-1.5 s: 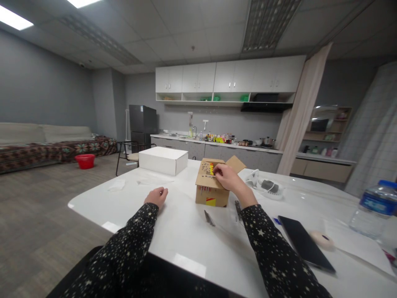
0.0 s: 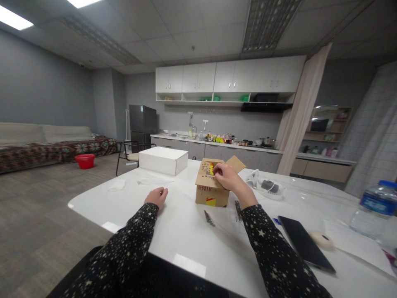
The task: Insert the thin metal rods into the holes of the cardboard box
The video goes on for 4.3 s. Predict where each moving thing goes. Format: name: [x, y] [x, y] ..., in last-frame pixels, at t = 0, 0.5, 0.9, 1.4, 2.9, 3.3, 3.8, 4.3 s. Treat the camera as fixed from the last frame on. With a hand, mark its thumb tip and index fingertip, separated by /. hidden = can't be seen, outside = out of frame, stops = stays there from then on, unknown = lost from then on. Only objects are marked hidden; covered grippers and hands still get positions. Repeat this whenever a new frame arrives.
right hand: [218, 174]/[214, 173] [218, 175]/[213, 176] [217, 175]/[212, 175] [194, 195]/[189, 196] [201, 219]/[200, 218] [203, 217]/[205, 217] [203, 217]/[205, 219] [205, 220]/[205, 220]

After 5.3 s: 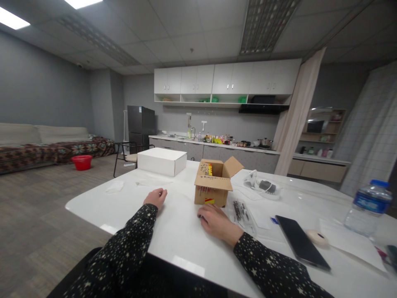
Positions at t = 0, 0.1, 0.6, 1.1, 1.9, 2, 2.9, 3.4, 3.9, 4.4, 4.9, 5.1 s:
right hand: [203, 219]/[201, 221] [203, 218]/[201, 221] [204, 220]/[200, 221] [203, 219]/[196, 222] [199, 219]/[199, 223] [198, 219]/[199, 223] [197, 223]/[199, 226] [199, 221]/[198, 224] [199, 219]/[198, 222] [201, 209]/[198, 210] stops

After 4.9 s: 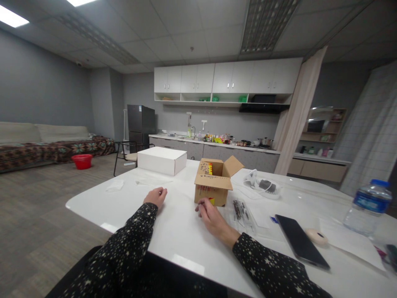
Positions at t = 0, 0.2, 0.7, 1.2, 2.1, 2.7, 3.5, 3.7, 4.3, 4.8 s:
thin metal rod: [200, 211] [199, 211] [199, 211] [199, 210] [198, 214] [193, 215] [192, 211] [192, 204] [210, 166] [210, 166]
right hand: [201, 206]/[199, 207] [201, 208]/[198, 208] [200, 209]/[197, 209] [199, 210]/[196, 208] [194, 215]/[189, 215] [194, 218]/[187, 214] [194, 214]/[188, 215] [195, 207]/[188, 205] [209, 166]/[208, 168] [211, 167]/[211, 168]

